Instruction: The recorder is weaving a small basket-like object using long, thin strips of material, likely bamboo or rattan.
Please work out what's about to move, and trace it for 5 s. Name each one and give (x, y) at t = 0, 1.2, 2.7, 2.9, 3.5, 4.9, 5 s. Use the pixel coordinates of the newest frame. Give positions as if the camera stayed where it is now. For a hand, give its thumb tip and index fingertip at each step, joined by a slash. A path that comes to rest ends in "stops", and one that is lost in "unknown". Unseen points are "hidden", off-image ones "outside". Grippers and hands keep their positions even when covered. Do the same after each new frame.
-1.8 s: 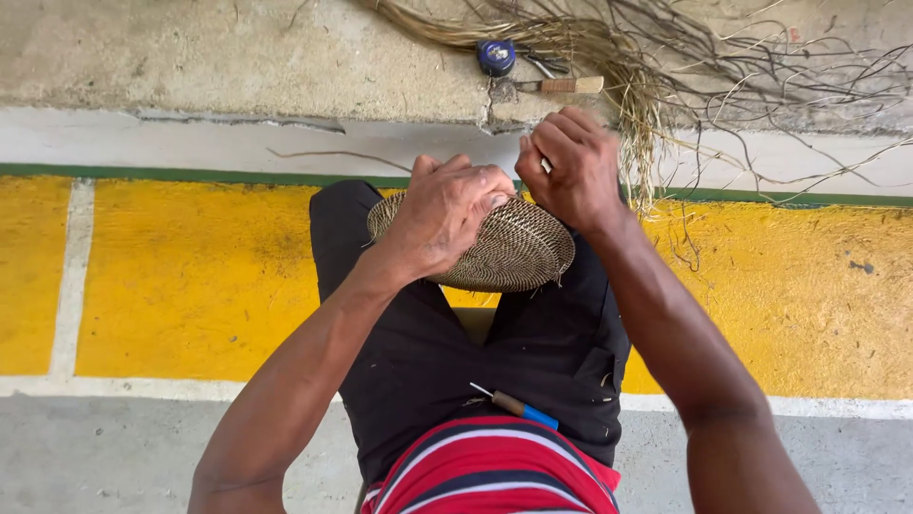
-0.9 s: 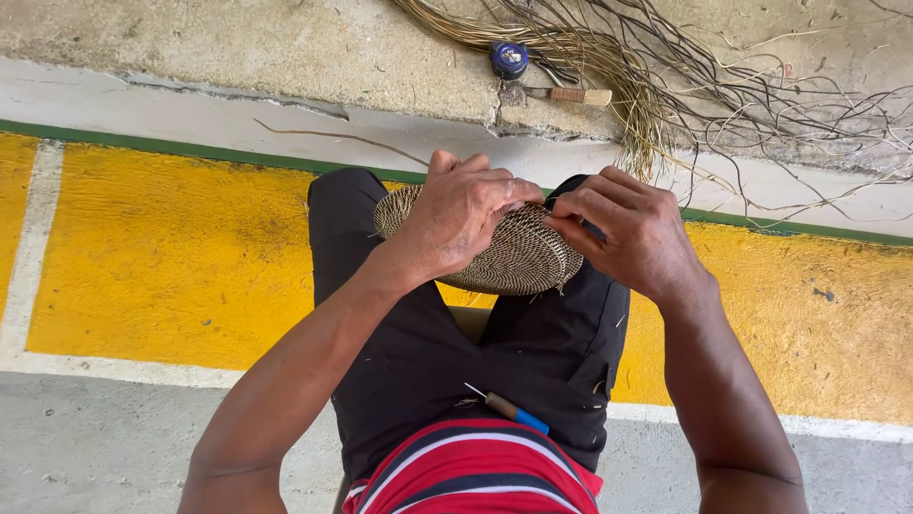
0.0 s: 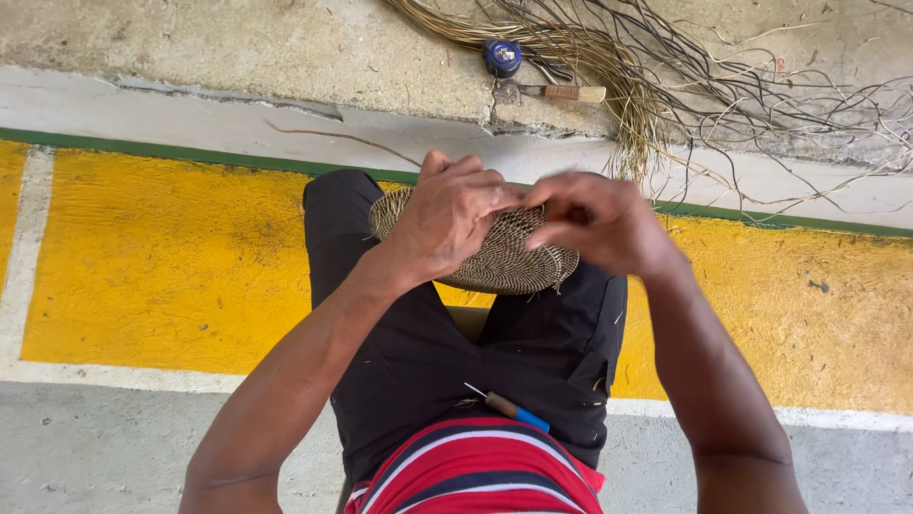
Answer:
round woven basket: (475, 238) (480, 238) (477, 237) (479, 243) (477, 253) (470, 260) (467, 260)
left hand: (504, 214)/(528, 199) (499, 213)/(511, 204) (502, 209)/(525, 194) (503, 226)/(527, 213) (499, 252)/(521, 214) (491, 287)/(492, 264) (484, 283)/(496, 262)
right hand: (532, 221)/(539, 203) (525, 165)/(556, 190) (527, 219)/(533, 201) (532, 217)/(517, 200) (538, 251)/(535, 223) (526, 288)/(520, 272) (528, 269)/(518, 256)

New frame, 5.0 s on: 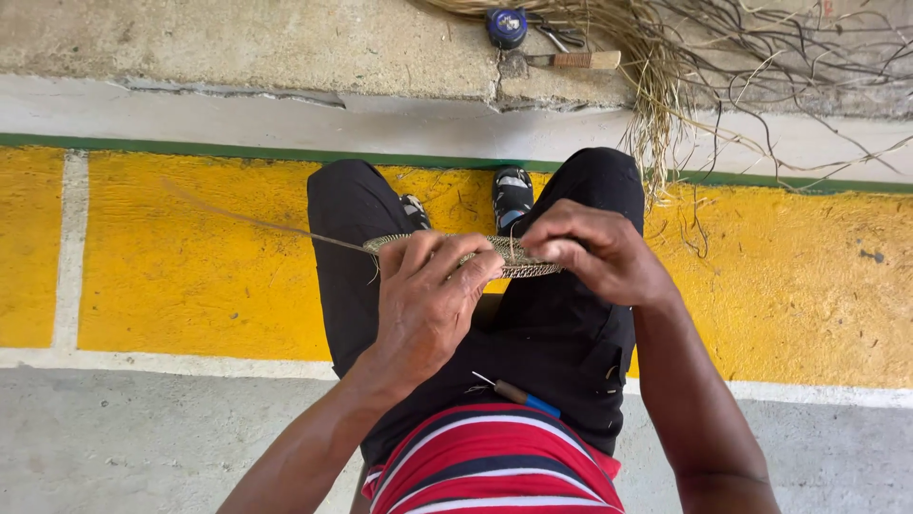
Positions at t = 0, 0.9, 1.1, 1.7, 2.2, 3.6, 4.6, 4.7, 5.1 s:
round woven basket: (471, 256) (468, 243) (469, 242) (471, 239) (477, 244) (463, 253) (480, 242) stops
left hand: (490, 280)/(499, 258) (505, 235)/(523, 215) (506, 230)/(527, 211) (509, 228)/(534, 207) (507, 240)/(535, 223) (507, 288)/(499, 277) (496, 234)/(506, 212) (487, 229)/(519, 197) (492, 218)/(491, 198)
right hand: (536, 261)/(525, 247) (540, 247)/(533, 230) (535, 238)/(542, 222) (530, 231)/(539, 211) (534, 225)/(517, 207) (519, 274)/(530, 262) (521, 231)/(526, 217) (522, 239)/(523, 216) (521, 222)/(515, 202)

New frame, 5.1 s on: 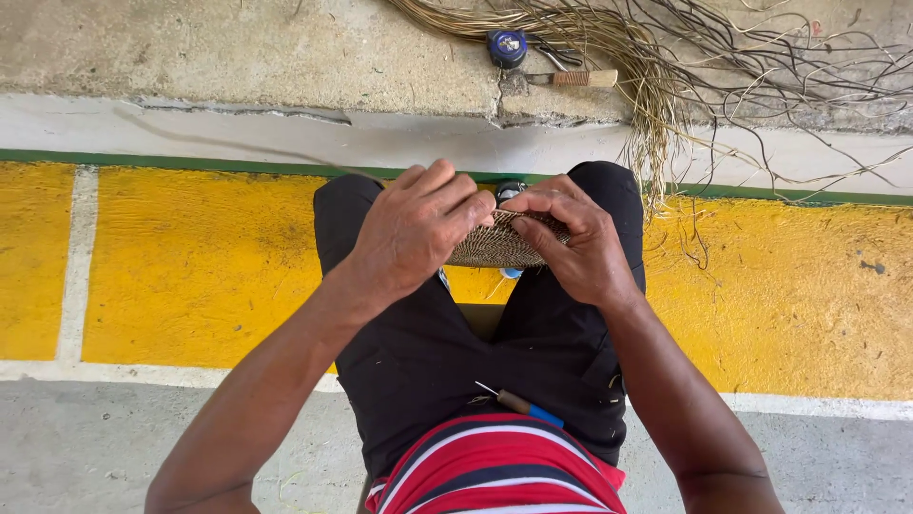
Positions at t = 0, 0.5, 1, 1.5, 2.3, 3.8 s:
blue-handled awl: (524, 405) (524, 405) (524, 405) (524, 405) (535, 297) (517, 282)
left hand: (488, 222)/(487, 204) (503, 233)/(522, 206) (498, 224)/(494, 213) (504, 219)/(495, 218) (503, 236)/(503, 225) (482, 229)/(483, 216)
right hand: (516, 227)/(510, 207) (510, 229)/(512, 209) (514, 231)/(521, 213) (500, 388)/(501, 374) (533, 297)/(539, 261) (618, 107)/(614, 101)

